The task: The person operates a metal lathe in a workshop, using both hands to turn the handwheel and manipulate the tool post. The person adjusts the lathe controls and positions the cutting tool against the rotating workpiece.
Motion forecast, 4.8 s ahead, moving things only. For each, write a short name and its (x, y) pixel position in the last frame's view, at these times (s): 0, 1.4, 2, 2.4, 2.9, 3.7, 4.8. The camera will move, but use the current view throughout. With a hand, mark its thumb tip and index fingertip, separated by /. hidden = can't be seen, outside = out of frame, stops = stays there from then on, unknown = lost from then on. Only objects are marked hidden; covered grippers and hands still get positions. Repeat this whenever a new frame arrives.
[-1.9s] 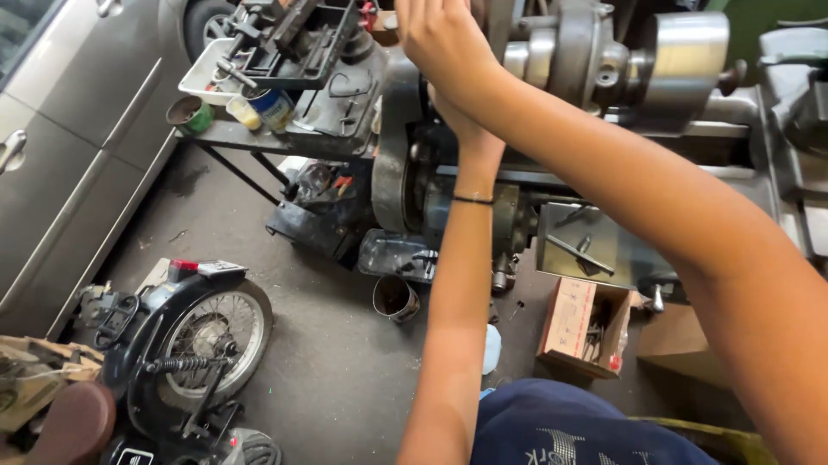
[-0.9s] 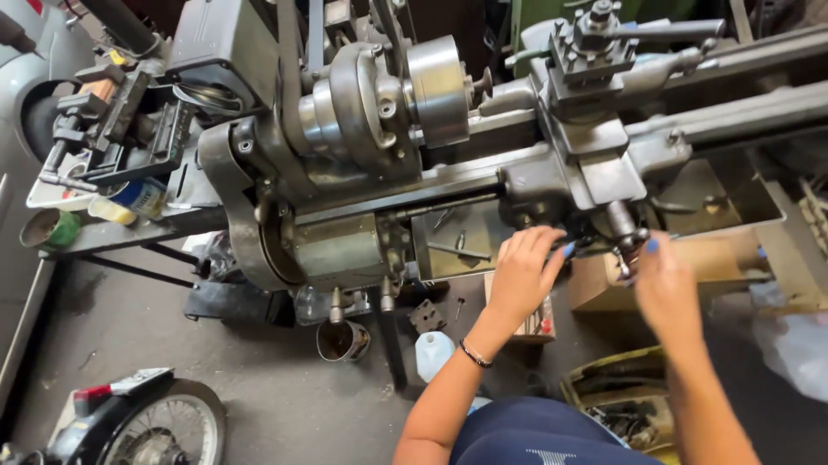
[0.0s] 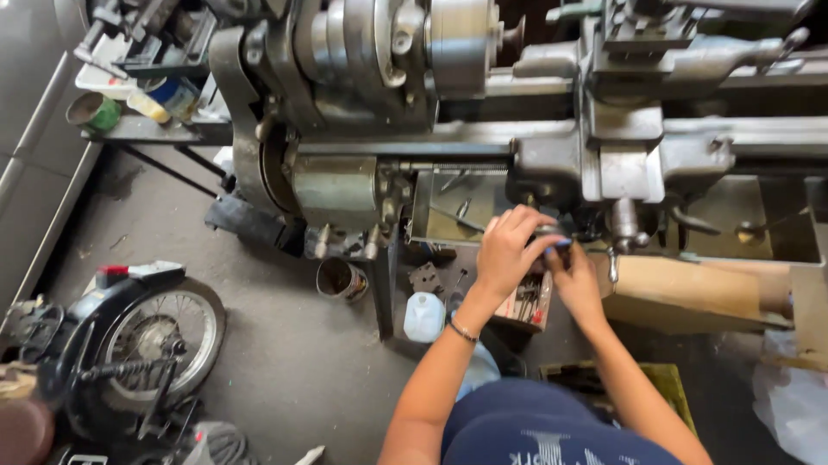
large metal handwheel: (541, 236) (529, 233) (539, 230) (533, 230) (521, 233) stops
left hand: (563, 236)/(554, 222) (488, 220)/(497, 219) (572, 241)/(557, 229) (567, 238)/(555, 227) (531, 230)/(527, 220) (475, 216)/(484, 222) (512, 210)/(506, 239)
right hand: (548, 248)/(552, 245) (555, 238)/(539, 231) (558, 245)/(540, 259) (567, 236)/(545, 243) (537, 234)/(546, 234) (550, 240)/(542, 229) (532, 242)/(540, 212)

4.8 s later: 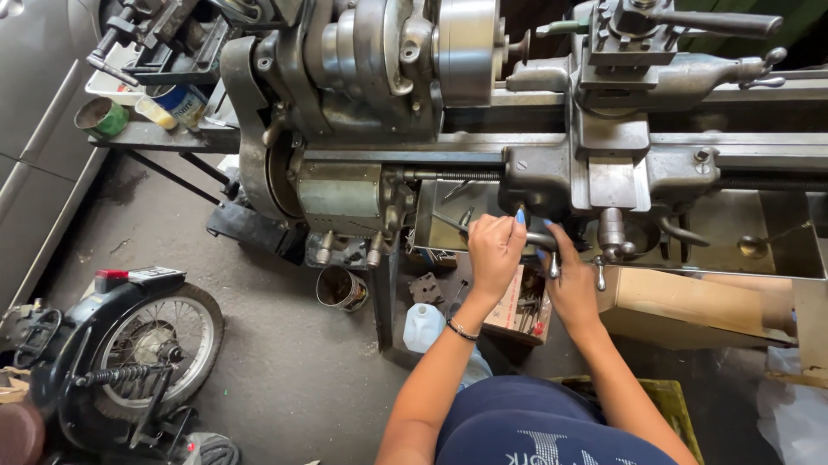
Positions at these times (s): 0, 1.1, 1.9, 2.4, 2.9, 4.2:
left hand: (519, 218)/(513, 248) (474, 220)/(497, 239) (539, 247)/(534, 231) stops
right hand: (538, 252)/(547, 222) (549, 257)/(536, 225) (546, 274)/(563, 233) (593, 257)/(614, 227) (577, 263)/(594, 236) (601, 260)/(610, 252)

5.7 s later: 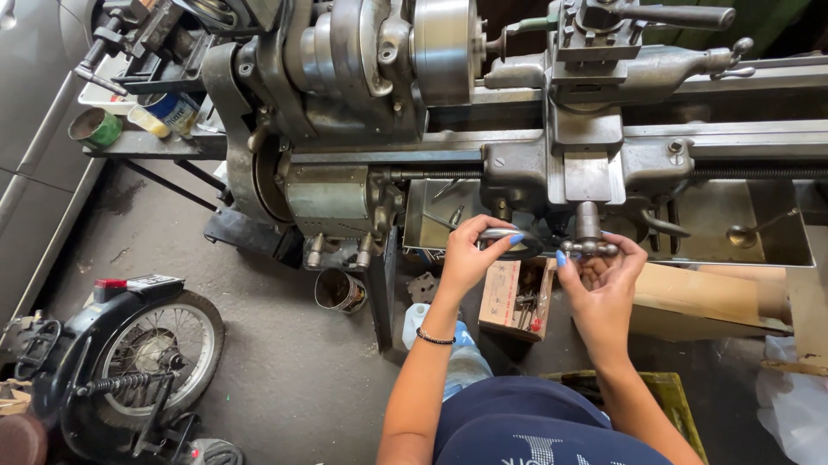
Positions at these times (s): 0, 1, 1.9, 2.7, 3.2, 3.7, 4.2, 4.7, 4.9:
left hand: (520, 239)/(514, 227) (517, 239)/(512, 227) (539, 246)/(531, 235) (537, 246)/(528, 234) (530, 242)/(523, 231) (521, 239)/(516, 223) (521, 241)/(515, 226) (508, 229)/(513, 225) (510, 228)/(520, 229)
right hand: (561, 258)/(610, 237) (574, 267)/(598, 222) (551, 256)/(602, 243) (608, 252)/(614, 238) (621, 258)/(618, 245) (616, 256)/(614, 244) (615, 253)/(615, 242) (538, 256)/(558, 235) (532, 254)/(536, 241)

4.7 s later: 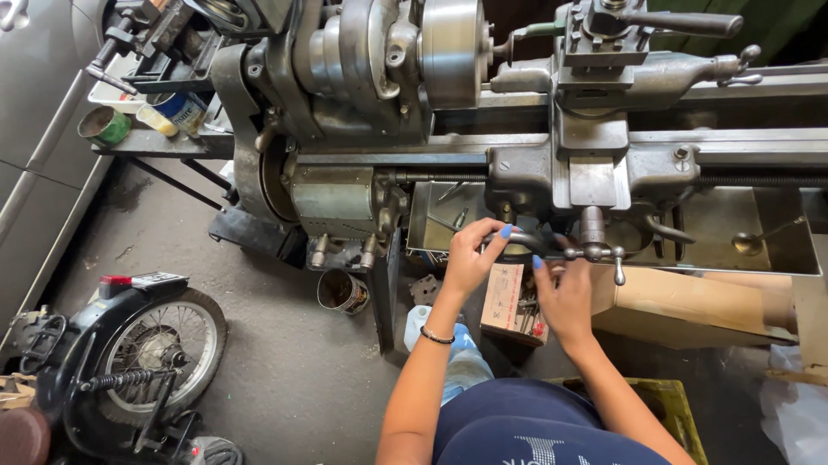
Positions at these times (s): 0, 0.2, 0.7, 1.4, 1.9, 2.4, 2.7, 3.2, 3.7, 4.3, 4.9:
left hand: (512, 233)/(518, 229) (514, 233)/(524, 233) (530, 238)/(526, 237) (494, 232)/(520, 232) (492, 228)/(515, 235) (493, 231)/(517, 236) (494, 232)/(518, 236) (481, 232)/(516, 233) (474, 233)/(514, 230) (461, 233)/(504, 228) (460, 231)/(504, 229)
right hand: (542, 261)/(562, 240) (536, 259)/(540, 246) (529, 262)/(533, 250) (534, 263)/(537, 240) (557, 302)/(571, 293) (592, 253)/(616, 233) (599, 253)/(608, 237) (583, 257)/(607, 236) (583, 254)/(603, 236) (582, 254)/(600, 234) (597, 263)/(576, 234)

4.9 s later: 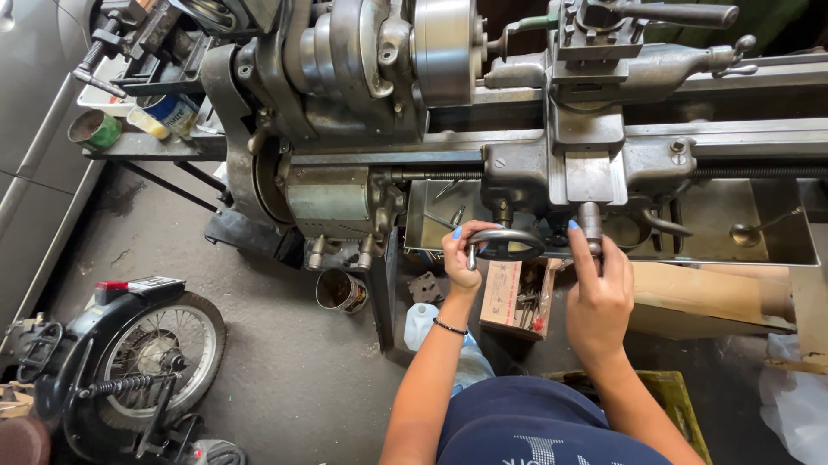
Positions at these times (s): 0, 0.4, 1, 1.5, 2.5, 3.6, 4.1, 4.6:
right hand: (596, 258)/(574, 229) (560, 257)/(604, 222) (563, 252)/(562, 228) (561, 247)/(621, 221) (564, 248)/(612, 219) (572, 249)/(592, 222) (578, 250)/(584, 225) (581, 253)/(574, 233)

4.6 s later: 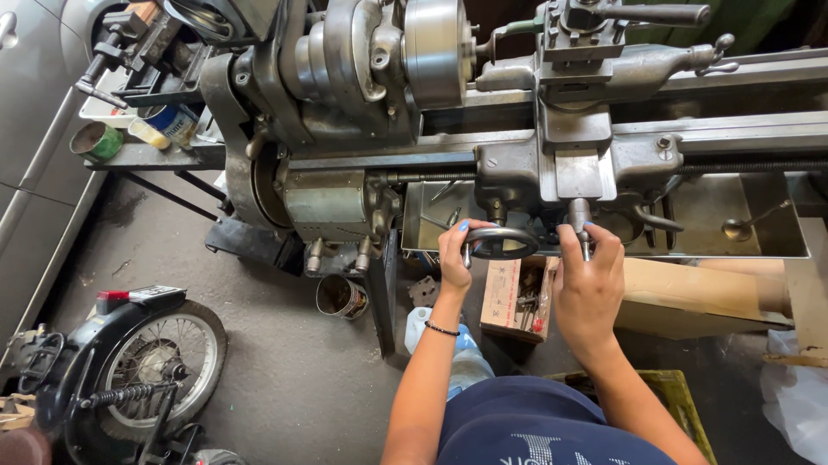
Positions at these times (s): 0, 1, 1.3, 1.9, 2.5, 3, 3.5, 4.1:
right hand: (572, 250)/(564, 230) (582, 248)/(585, 226) (584, 248)/(577, 228) (590, 253)/(570, 229) (591, 256)/(566, 232) (591, 258)/(564, 233) (591, 257)/(561, 233) (592, 255)/(556, 235)

